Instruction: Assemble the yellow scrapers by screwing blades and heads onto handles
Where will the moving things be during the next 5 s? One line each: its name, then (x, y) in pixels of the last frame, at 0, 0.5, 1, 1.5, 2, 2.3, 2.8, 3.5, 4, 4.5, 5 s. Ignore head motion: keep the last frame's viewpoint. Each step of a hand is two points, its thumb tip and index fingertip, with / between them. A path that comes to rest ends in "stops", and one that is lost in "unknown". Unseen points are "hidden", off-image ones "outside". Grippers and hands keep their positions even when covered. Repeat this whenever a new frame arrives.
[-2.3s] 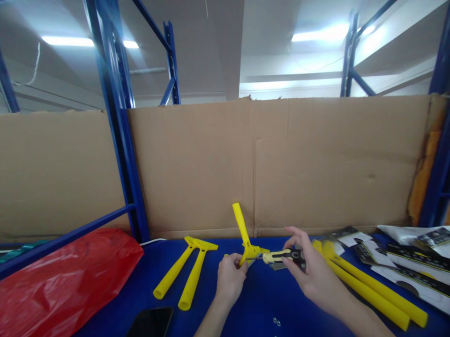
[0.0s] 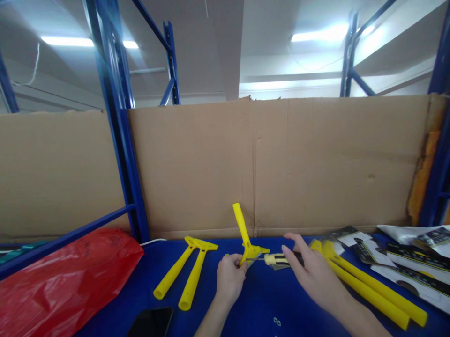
yellow scraper with blade: (245, 236) (244, 236) (245, 236) (245, 236) (246, 235) (245, 235) (238, 231) (257, 231) (278, 245) (281, 278) (282, 275)
yellow and black screwdriver: (279, 258) (279, 258) (279, 255) (279, 260) (280, 265) (280, 262) (282, 257) (279, 268) stops
left hand: (244, 263)/(250, 266) (244, 264)/(250, 266) (245, 263)/(250, 268) (244, 262)/(249, 261) (243, 261)/(249, 263) (246, 261)/(247, 264) (242, 254)/(245, 255) (242, 252)/(245, 247) (245, 254)/(252, 251) (248, 266)/(257, 264) (271, 319)/(278, 313)
right hand: (285, 247)/(281, 237) (284, 246)/(282, 240) (289, 253)/(282, 244) (284, 252)/(281, 257) (285, 252)/(284, 266) (286, 252)/(286, 260) (293, 249)/(291, 257) (293, 277)/(285, 270) (294, 236)/(284, 255) (280, 285)/(270, 266) (285, 282)/(271, 264)

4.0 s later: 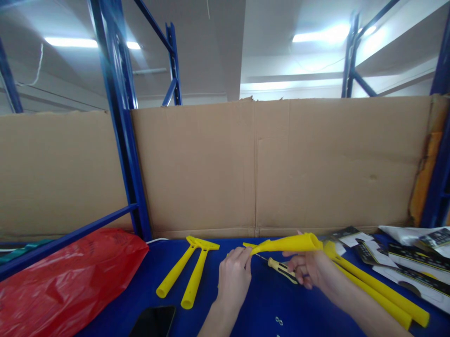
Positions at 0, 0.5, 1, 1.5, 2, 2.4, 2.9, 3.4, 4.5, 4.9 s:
yellow scraper with blade: (280, 245) (283, 278) (284, 275) (282, 275) (275, 279) (275, 279) (275, 279) (280, 281) (242, 235) (245, 235)
small metal screw: (278, 335) (278, 335) (278, 335) (278, 335) (278, 335) (278, 335) (278, 335) (278, 335) (273, 285) (272, 271)
left hand: (246, 253)/(253, 251) (249, 266)/(259, 264) (272, 318)/(280, 312) (270, 293)/(274, 292) (252, 254)/(256, 257) (255, 253)/(248, 246) (253, 254)/(260, 252) (249, 269)/(263, 251) (253, 255)/(252, 249) (261, 260)/(259, 254)
right hand: (296, 236)/(285, 255) (281, 284)/(271, 266) (287, 281)/(272, 264) (286, 284)/(269, 265) (281, 288)/(264, 266) (278, 286)/(262, 265) (278, 286)/(262, 266) (274, 278)/(267, 264) (305, 334)/outside (275, 270)/(274, 279)

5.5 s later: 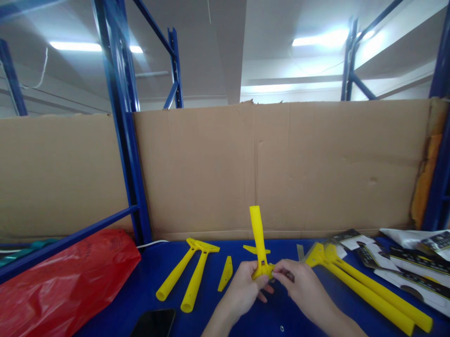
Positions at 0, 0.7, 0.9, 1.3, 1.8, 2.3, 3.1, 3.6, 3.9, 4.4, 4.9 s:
yellow scraper with blade: (260, 248) (258, 247) (254, 246) (244, 243) (239, 243) (237, 243) (239, 244) (239, 243) (239, 244) (236, 244) (233, 243)
yellow and black screwdriver: (284, 269) (284, 269) (284, 269) (284, 269) (285, 256) (291, 249) (284, 258) (284, 256) (283, 257) (280, 254) (281, 258)
small metal screw: (271, 273) (271, 272) (268, 267) (256, 262) (252, 259) (250, 259) (252, 262) (252, 261) (252, 262) (248, 260) (247, 258)
left hand: (274, 275)/(275, 274) (275, 275)/(273, 272) (273, 270)/(270, 267) (261, 263)/(258, 259) (255, 261)/(253, 258) (250, 264)/(251, 260) (249, 266)/(254, 262) (250, 265)/(253, 261) (253, 265)/(254, 262) (247, 265)/(250, 260) (246, 263)/(248, 260)
right hand: (276, 269)/(275, 280) (275, 269)/(278, 278) (280, 263)/(279, 270) (294, 279)/(279, 264) (290, 252)/(285, 241) (302, 239)/(299, 240) (290, 250)/(287, 250) (294, 250)/(291, 249) (292, 251)/(288, 250) (288, 256)/(280, 244) (286, 252)/(283, 249)

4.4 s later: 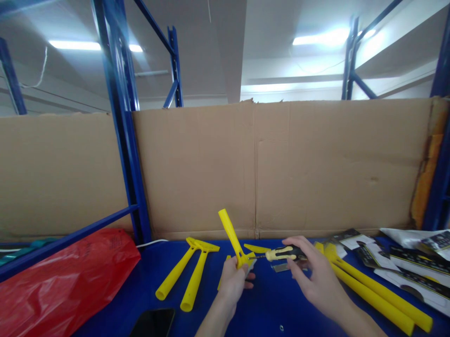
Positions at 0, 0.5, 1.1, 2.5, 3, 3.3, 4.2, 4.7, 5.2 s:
right hand: (288, 255)/(280, 244) (286, 251)/(282, 248) (292, 253)/(289, 234) (286, 247)/(282, 241) (286, 249)/(282, 239) (289, 260)/(282, 236) (286, 251)/(281, 248) (287, 252)/(283, 243) (288, 247)/(285, 243)

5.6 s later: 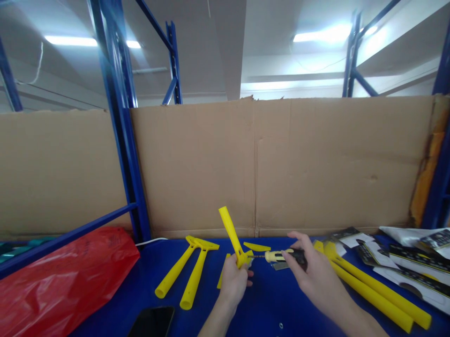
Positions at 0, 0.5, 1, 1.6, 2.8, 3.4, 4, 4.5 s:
left hand: (245, 264)/(248, 257) (246, 265)/(248, 256) (245, 264)/(248, 257) (245, 264)/(248, 257) (246, 263)/(249, 256) (247, 260)/(246, 253) (243, 260)/(243, 252) (243, 252)/(241, 248)
right hand: (286, 249)/(284, 237) (288, 248)/(285, 237) (289, 248)/(285, 236) (288, 244)/(285, 245) (290, 246)/(287, 247) (290, 255)/(283, 249) (291, 252)/(287, 259) (289, 250)/(287, 260)

